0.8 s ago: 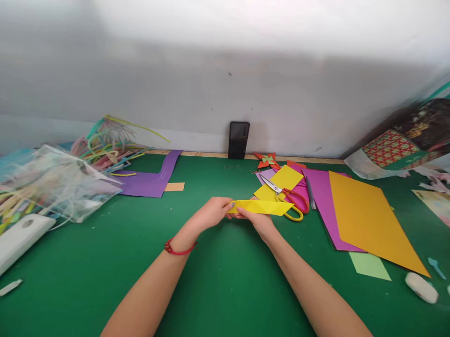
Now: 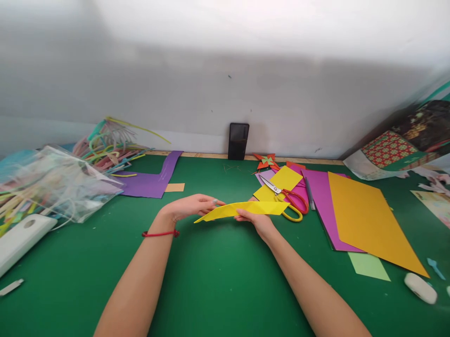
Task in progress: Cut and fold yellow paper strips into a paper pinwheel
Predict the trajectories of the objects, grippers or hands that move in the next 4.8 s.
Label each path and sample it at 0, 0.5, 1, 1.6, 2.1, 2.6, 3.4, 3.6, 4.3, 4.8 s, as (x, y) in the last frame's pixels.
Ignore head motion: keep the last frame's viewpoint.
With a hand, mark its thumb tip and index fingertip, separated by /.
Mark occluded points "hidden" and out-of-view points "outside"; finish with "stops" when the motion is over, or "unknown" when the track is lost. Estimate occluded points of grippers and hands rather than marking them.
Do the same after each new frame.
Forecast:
folded yellow paper strip: (244, 208) (245, 210) (246, 210) (248, 206) (247, 204) stops
left hand: (220, 207)/(225, 207) (221, 215)/(219, 221) (229, 209)/(222, 218) (234, 205)/(243, 218) (242, 209)/(239, 217) (241, 197)/(243, 219) (248, 209)/(242, 214) (250, 206)/(242, 212) (250, 202)/(249, 219) (245, 198)/(249, 218)
right hand: (238, 209)/(247, 208) (235, 212)/(244, 211) (237, 205)/(241, 210) (244, 204)/(246, 204) (243, 204)/(247, 206) (244, 202)/(246, 205) (244, 203)/(247, 208) (245, 203)/(248, 207) stops

